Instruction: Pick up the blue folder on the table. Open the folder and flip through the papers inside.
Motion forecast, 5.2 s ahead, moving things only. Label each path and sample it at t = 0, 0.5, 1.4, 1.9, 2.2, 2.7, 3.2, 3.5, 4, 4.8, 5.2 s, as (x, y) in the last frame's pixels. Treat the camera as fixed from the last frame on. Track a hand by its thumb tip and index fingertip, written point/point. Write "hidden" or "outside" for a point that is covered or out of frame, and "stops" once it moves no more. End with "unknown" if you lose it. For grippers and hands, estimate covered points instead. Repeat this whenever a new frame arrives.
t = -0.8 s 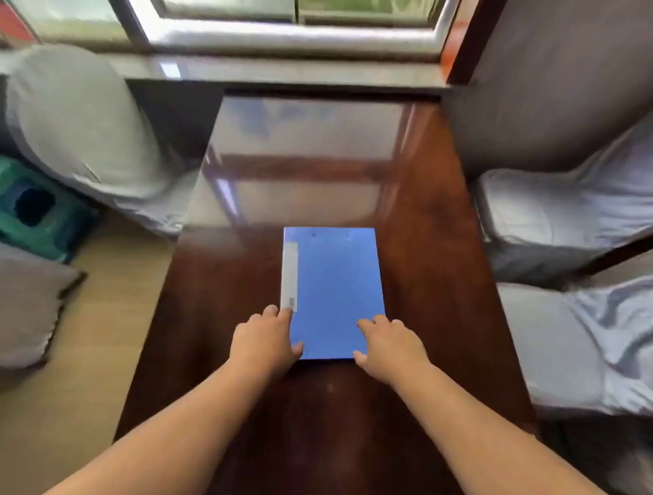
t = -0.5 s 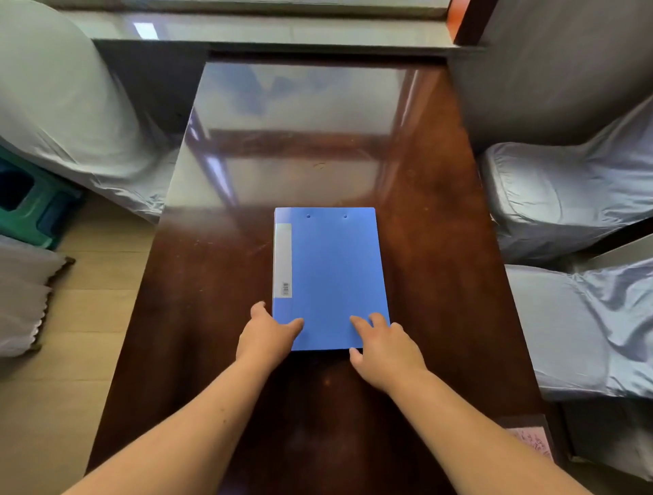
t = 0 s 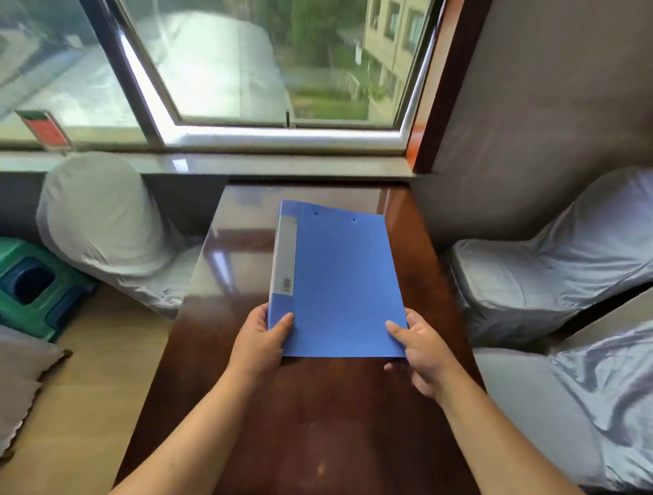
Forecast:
blue folder: (336, 282) (336, 236) (272, 218) (245, 220) (249, 217) (257, 215) (270, 215) (255, 203) (272, 205) (261, 197) (261, 192)
clipped paper menu pages: hidden hidden (374, 217) (345, 217) (350, 214) (356, 207) (305, 205) (292, 197) (313, 194) (296, 191) (295, 186)
left hand: (292, 319)/(282, 307) (318, 344)/(254, 237) (210, 283)/(241, 349) (357, 306)/(330, 275) (371, 313)/(341, 275) (286, 256)/(289, 273) (321, 291)/(304, 292) (381, 305)/(351, 264) (260, 247)/(269, 266) (379, 309)/(343, 273) (370, 298)/(346, 274)
right hand: (386, 325)/(381, 317) (404, 283)/(392, 261) (433, 271)/(421, 263) (407, 274)/(392, 264) (414, 276)/(393, 265) (428, 269)/(404, 261) (436, 266)/(421, 256) (439, 259)/(410, 248) (453, 261)/(422, 254) (445, 253)/(410, 243) (452, 252)/(413, 239)

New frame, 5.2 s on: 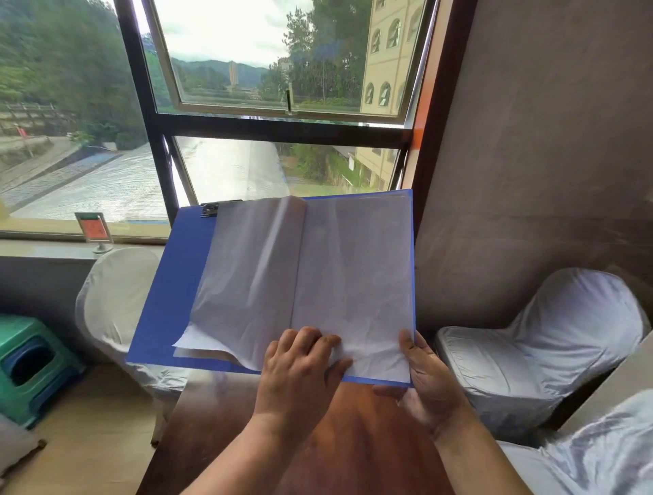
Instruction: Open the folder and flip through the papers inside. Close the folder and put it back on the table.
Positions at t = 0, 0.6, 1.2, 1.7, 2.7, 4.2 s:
blue folder: (278, 288) (271, 289) (292, 281) (293, 276) (290, 275) (341, 264)
clipped paper menu pages: (301, 286) (296, 286) (310, 274) (311, 274) (315, 273) hidden
left hand: (347, 360)/(332, 344) (338, 347)/(325, 356) (274, 341)/(276, 349) (230, 328)/(229, 354) (230, 332)/(235, 335) (288, 321)/(275, 312)
right hand: (398, 330)/(377, 321) (401, 328)/(381, 322) (414, 321)/(395, 311) (416, 317)/(397, 305) (424, 320)/(407, 309) (397, 315)/(387, 302)

